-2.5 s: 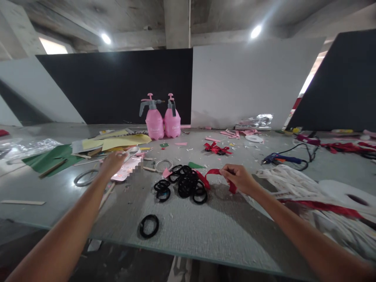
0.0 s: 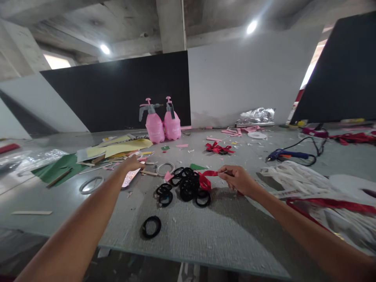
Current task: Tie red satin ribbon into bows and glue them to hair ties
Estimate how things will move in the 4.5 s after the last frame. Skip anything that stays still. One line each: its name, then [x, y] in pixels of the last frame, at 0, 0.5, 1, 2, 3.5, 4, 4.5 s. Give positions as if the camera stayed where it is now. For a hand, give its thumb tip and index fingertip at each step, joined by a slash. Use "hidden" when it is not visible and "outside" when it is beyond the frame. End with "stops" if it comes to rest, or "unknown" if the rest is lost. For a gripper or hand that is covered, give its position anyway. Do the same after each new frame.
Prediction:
red satin ribbon strip: [212, 173] [212, 173] [212, 174] [211, 175] [219, 174] [221, 179] [222, 180]

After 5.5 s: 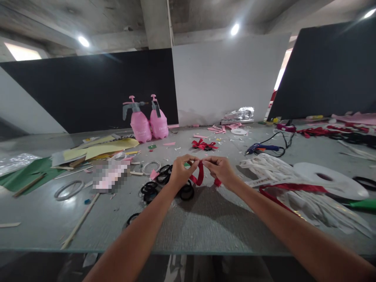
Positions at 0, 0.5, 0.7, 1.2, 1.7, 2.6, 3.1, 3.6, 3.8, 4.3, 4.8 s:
left hand: [198, 162]/[200, 162] [200, 167]/[202, 166] [200, 168]/[202, 167] [199, 166]/[200, 166] [200, 160]/[200, 166] [201, 165]/[202, 165] [203, 166]/[205, 166] [202, 167]/[203, 166] [203, 168]/[203, 167] [202, 167]/[203, 166] [203, 168]/[205, 168]
right hand: [204, 162]/[201, 164] [202, 164]/[202, 169] [202, 165]/[202, 171] [202, 166]/[202, 170] [205, 162]/[204, 165] [204, 164]/[202, 165] [207, 166]/[205, 167] [206, 166]/[203, 167] [207, 168]/[205, 169] [206, 167]/[203, 169] [206, 170]/[205, 170]

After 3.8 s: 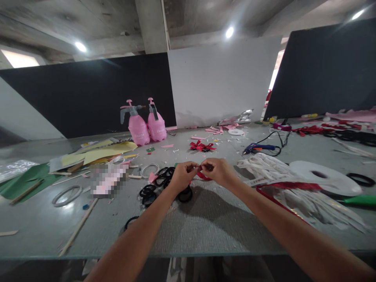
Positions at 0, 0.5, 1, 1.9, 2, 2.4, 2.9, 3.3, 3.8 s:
red satin ribbon strip: [201, 173] [201, 174] [201, 173] [202, 172] [202, 171] [191, 167] [189, 172] stops
left hand: [201, 169]/[201, 168] [200, 168]/[201, 167] [200, 170]/[202, 170] [200, 167]/[201, 168] [200, 167]/[202, 169] [184, 154]/[185, 155] [96, 186]/[94, 183] [99, 184]/[99, 182] [103, 189]/[101, 181]
right hand: [204, 169]/[202, 170] [203, 168]/[201, 170] [204, 171]/[203, 172] [205, 162]/[203, 161] [203, 161]/[202, 166] [198, 173]/[196, 163] [198, 174]/[196, 170] stops

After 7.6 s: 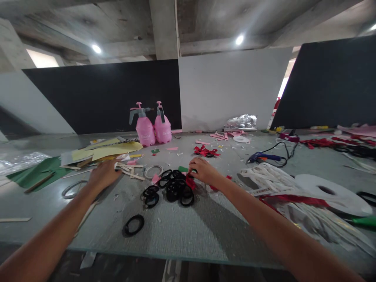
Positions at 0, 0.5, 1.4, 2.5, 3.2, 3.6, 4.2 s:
red satin ribbon strip: [192, 180] [213, 152] [219, 157] [222, 162] [220, 161] [218, 163] [220, 165]
black hair tie: [133, 226] [142, 218] [156, 212] stops
left hand: [126, 169]/[123, 162] [149, 212]/[149, 212] [217, 152]/[212, 159] [221, 160]/[217, 164] [215, 157]/[213, 157] [220, 161]/[219, 160] [220, 163]/[220, 163]
right hand: [191, 174]/[189, 173] [215, 149]/[216, 150] [225, 153]/[225, 163] [226, 159]/[226, 164] [225, 158]/[225, 162] [222, 159]/[220, 162] [221, 163]/[220, 165]

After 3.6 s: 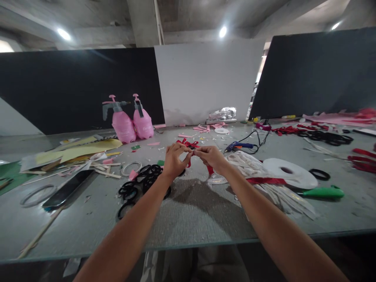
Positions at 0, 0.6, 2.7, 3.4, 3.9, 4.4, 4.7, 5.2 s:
red satin ribbon strip: [191, 155] [193, 157] [191, 161] [194, 169] [192, 166] stops
right hand: [194, 151]/[194, 154] [193, 155]/[193, 157] [194, 153]/[192, 155] [195, 157]/[194, 158] [197, 157]/[193, 157] [196, 157]/[194, 159] [195, 156]/[192, 158] [194, 158]/[193, 162]

